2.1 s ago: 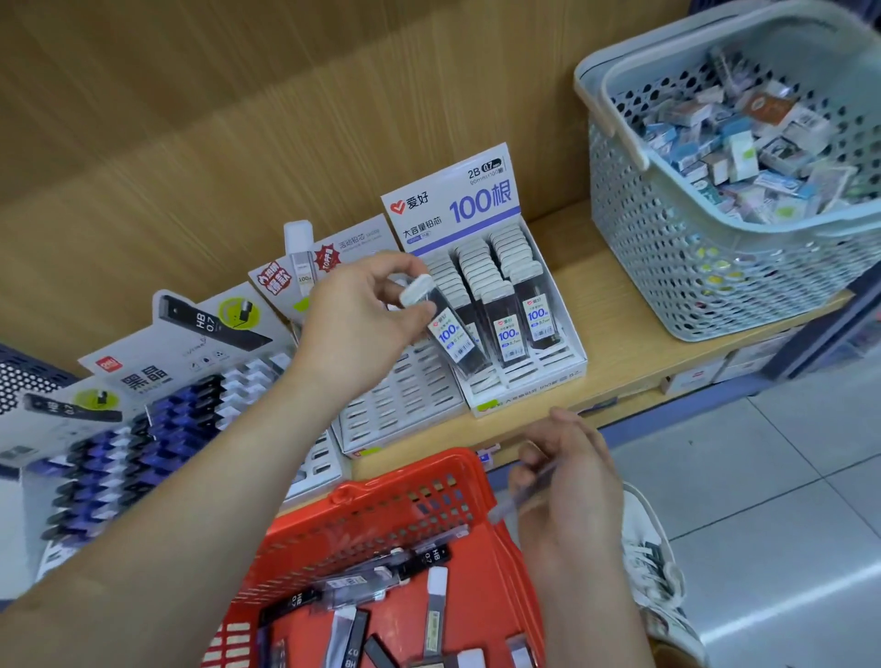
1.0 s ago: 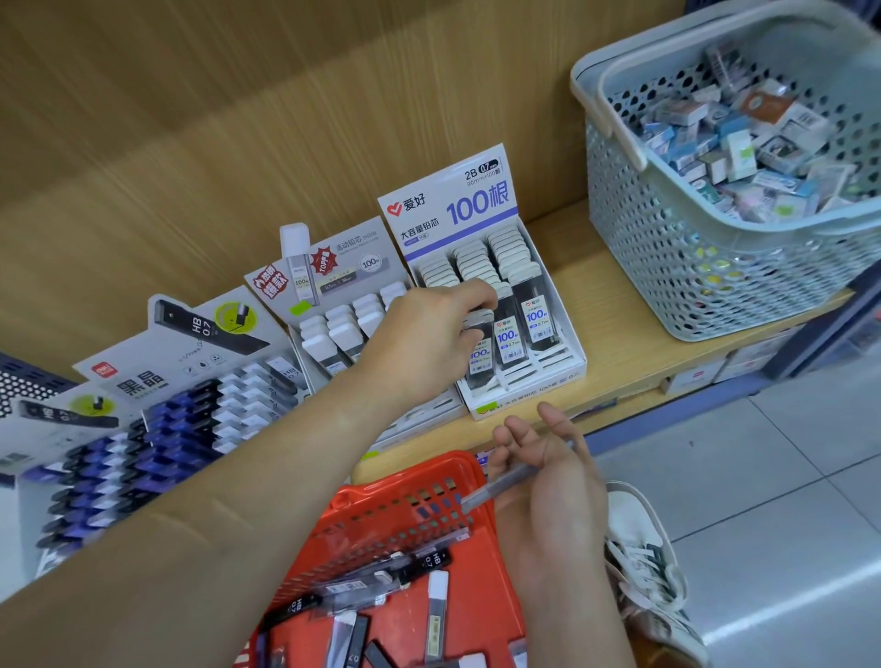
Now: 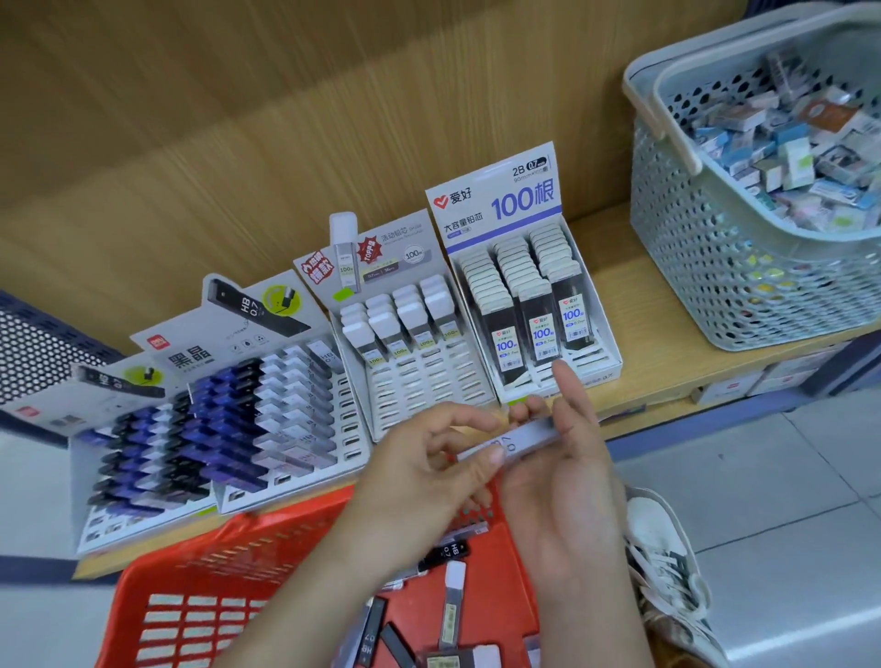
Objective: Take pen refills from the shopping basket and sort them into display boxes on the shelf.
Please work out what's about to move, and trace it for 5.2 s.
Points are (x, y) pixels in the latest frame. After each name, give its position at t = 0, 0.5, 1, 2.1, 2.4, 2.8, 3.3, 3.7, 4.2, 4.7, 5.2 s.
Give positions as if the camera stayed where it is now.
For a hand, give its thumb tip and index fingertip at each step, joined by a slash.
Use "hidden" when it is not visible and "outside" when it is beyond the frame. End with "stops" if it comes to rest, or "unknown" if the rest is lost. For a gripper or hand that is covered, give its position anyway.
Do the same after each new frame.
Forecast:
pale HB 0.7 refill case: (512, 442) (362, 414) (262, 378) (325, 363) stops
black HB 0.7 refill case: hidden hidden hidden hidden hidden hidden hidden hidden (458, 667) (461, 614) (324, 595)
left hand: (505, 447)/(501, 433) (322, 402)/(329, 376) (214, 369)/(231, 349) (305, 352)/(320, 345) (298, 341)/(316, 341) (304, 634)/(316, 632) outside outside/(379, 640) outside/(392, 646) outside/(360, 646) (309, 630)/(315, 579)
right hand: (540, 401)/(541, 359) (410, 440)/(406, 433) (332, 491)/(342, 436) (351, 489)/(341, 443) (356, 487)/(345, 441) (389, 575)/(380, 563) outside/(443, 650) outside/(436, 624) outside/(451, 613) (457, 657)/(456, 597) (288, 640)/(294, 640)

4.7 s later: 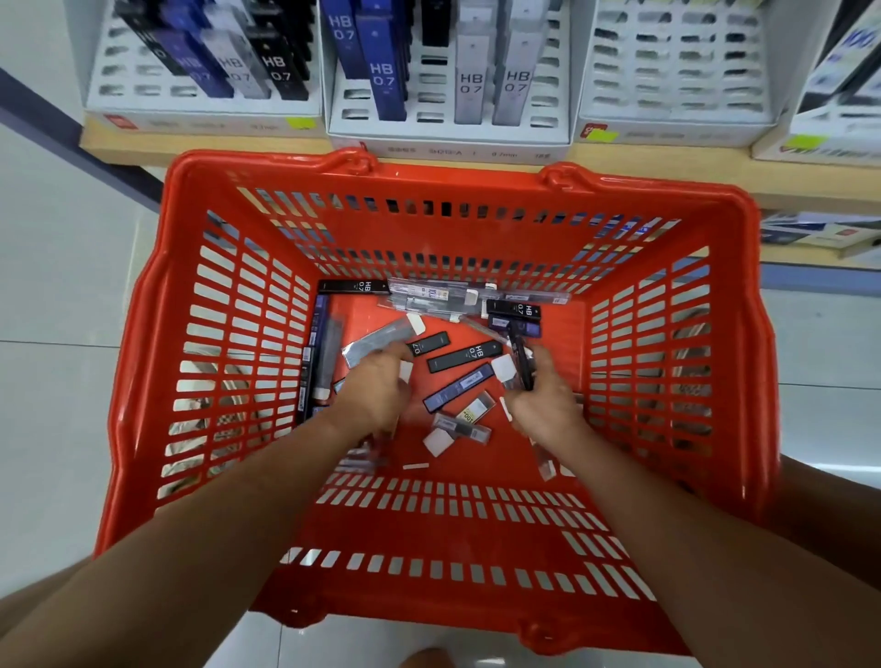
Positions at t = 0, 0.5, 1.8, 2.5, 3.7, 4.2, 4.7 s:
blue HB refill case: hidden (421, 295) (126, 80) (119, 20) outside outside outside
black HB 0.7 refill case: (520, 358) (484, 271) (372, 150) (353, 173) outside (270, 74) outside
slim white-capped refill case: hidden (459, 332) (444, 202) (393, 191) outside (271, 46) outside
wide 100-lead refill case: hidden (493, 407) (455, 409) (376, 360) (315, 140) (319, 186) (282, 106)
left hand: (400, 380)/(409, 351) (439, 308)/(455, 259) outside outside outside outside outside
right hand: (507, 388)/(517, 344) (434, 305)/(426, 310) (271, 180)/(278, 141) (282, 179)/(275, 178) outside (204, 38)/(202, 22) outside

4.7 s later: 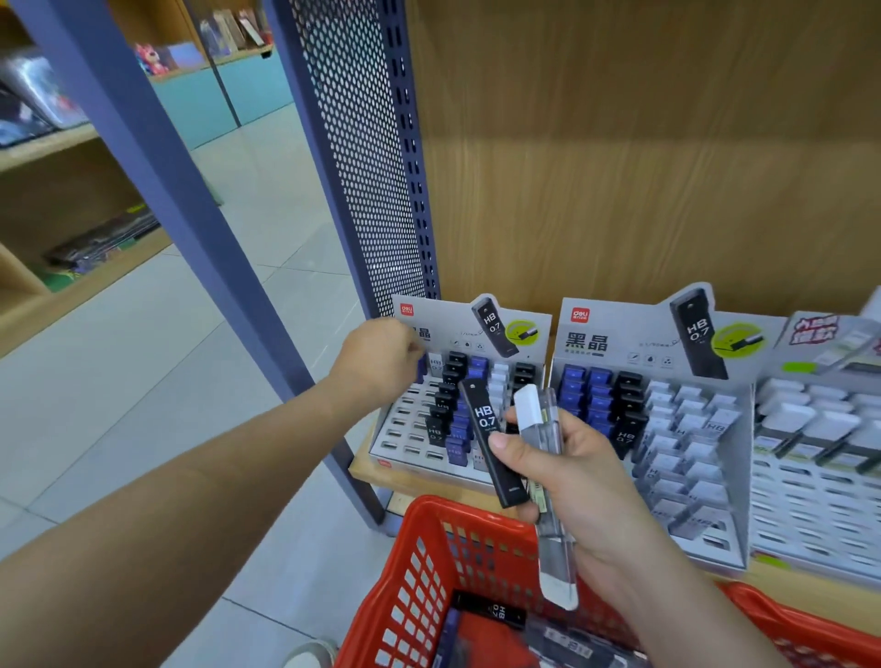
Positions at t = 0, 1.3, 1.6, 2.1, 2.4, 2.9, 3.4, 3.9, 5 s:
black HB 0.7 refill case: (493, 441) (558, 383) (627, 430) (623, 445) (619, 442) (725, 469) (725, 469) (725, 469) hidden
slim white-capped refill case: (534, 443) (681, 444) outside outside outside (855, 468) (594, 369) (712, 375) (819, 438)
wide 100-lead refill case: (555, 544) (726, 590) outside outside outside outside (795, 472) (870, 511) outside
slim white-capped refill case: hidden hidden hidden outside outside outside (848, 499) (875, 562) outside
left hand: (410, 347)/(417, 358) (547, 361)/(586, 335) (633, 412)/(654, 394) (627, 437)/(645, 429) (623, 416)/(631, 417) (829, 420)/(817, 400) (556, 321)/(595, 324) (658, 336)/(699, 331) (818, 419)/(802, 417)
right hand: (486, 438)/(495, 424) (690, 449)/(635, 428) outside/(865, 397) outside/(846, 423) outside/(823, 435) (851, 468)/(777, 491) (810, 437)/(762, 409) (863, 492)/(832, 486) outside

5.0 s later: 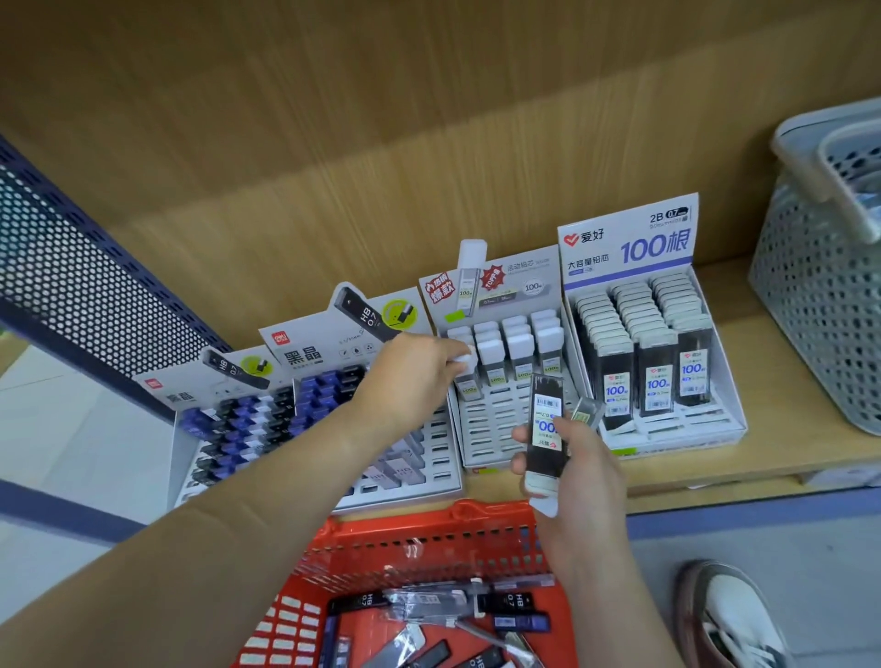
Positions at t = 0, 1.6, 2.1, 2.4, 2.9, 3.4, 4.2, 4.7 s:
wide 100-lead refill case: (545, 434) (546, 405) (677, 352) (692, 372) (707, 371) (701, 378) stops
slim white-capped refill case: (564, 455) (587, 424) (750, 485) (739, 475) (722, 460) (714, 463) (638, 398) (505, 354)
left hand: (461, 357)/(463, 357) (516, 357)/(524, 340) (681, 325)/(691, 318) (702, 345)/(705, 343) (726, 341)/(729, 341) (714, 335)/(710, 335) (641, 359)/(669, 313) (494, 336)/(500, 318)
right hand: (548, 422)/(527, 415) (541, 401)/(513, 413) (769, 451)/(745, 444) unknown

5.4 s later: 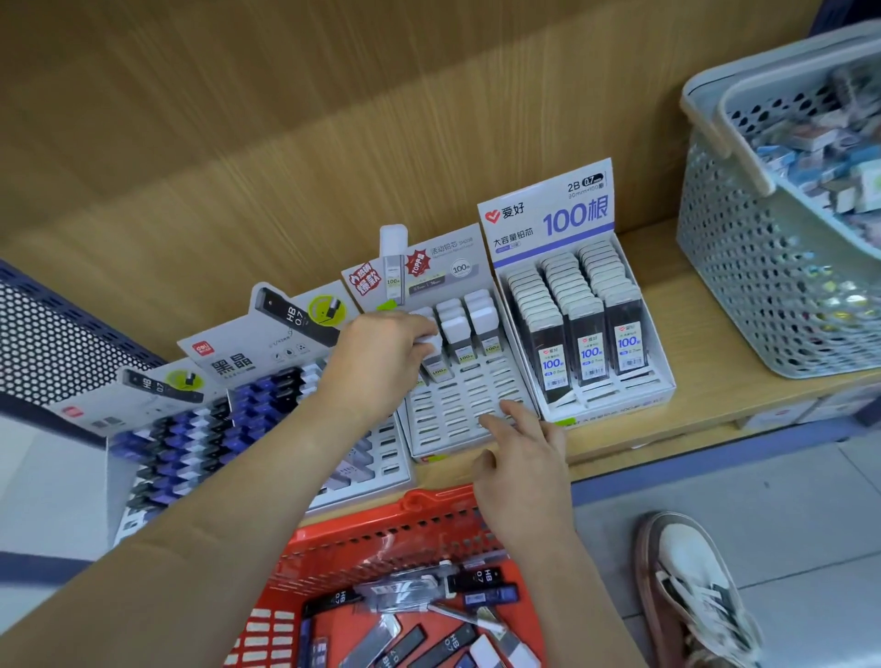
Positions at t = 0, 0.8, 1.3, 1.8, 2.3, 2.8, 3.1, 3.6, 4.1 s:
wide 100-lead refill case: hidden hidden hidden (430, 591) (437, 591) outside outside (260, 601) (356, 462)
blue HB refill case: hidden hidden hidden hidden hidden outside outside outside (389, 631)
wide 100-lead refill case: hidden hidden hidden hidden hidden (401, 618) (388, 634) outside (442, 530)
white-capped refill case: hidden hidden hidden hidden (500, 645) outside outside outside (440, 641)
left hand: (428, 339)/(431, 323) (366, 572)/(392, 556) outside/(368, 631) (412, 630)/(385, 564) (419, 626)/(412, 584) (401, 635)/(411, 635) (361, 644)/(384, 657) (202, 581)/(191, 557) (309, 402)/(303, 401)
right hand: (489, 447)/(479, 408) (460, 475)/(438, 475) outside/(465, 593) (463, 652)/(466, 573) (488, 655)/(489, 617) (399, 623)/(418, 621) (353, 619)/(364, 612) outside/(315, 654) (395, 495)/(397, 479)

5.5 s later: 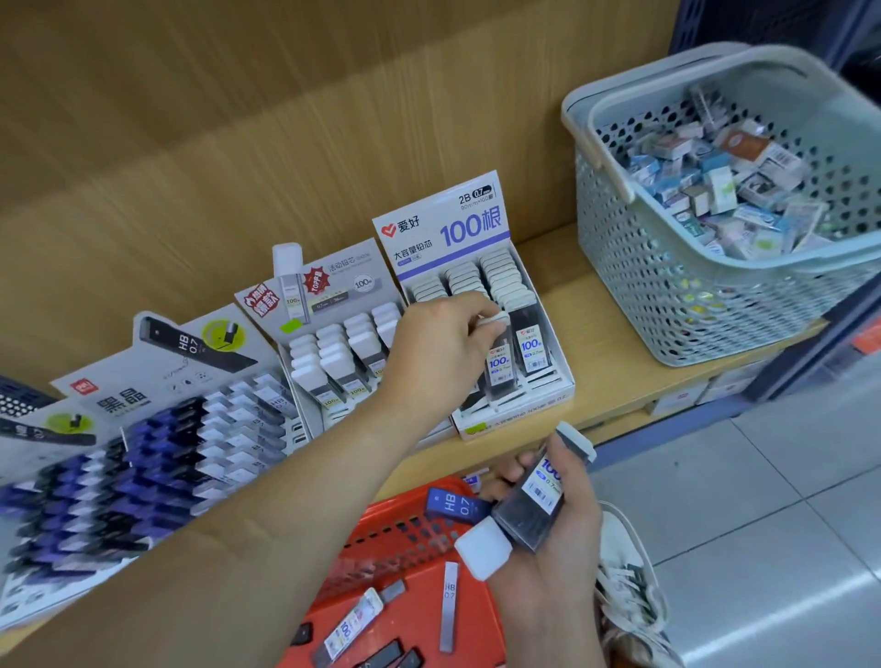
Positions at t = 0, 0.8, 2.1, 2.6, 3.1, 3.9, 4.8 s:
blue HB refill case: (458, 507) (467, 480) outside (107, 547) outside outside hidden
wide 100-lead refill case: (544, 486) (563, 469) (250, 585) (233, 597) (101, 642) (11, 623) outside
white-capped refill case: (490, 543) (503, 519) outside outside outside outside outside
left hand: (499, 316)/(497, 306) (483, 384)/(485, 380) outside (84, 544)/(94, 517) outside outside outside
right hand: (542, 431)/(534, 450) (576, 406)/(556, 418) (223, 524)/(230, 535) (200, 551)/(211, 549) (11, 604)/(100, 579) outside outside

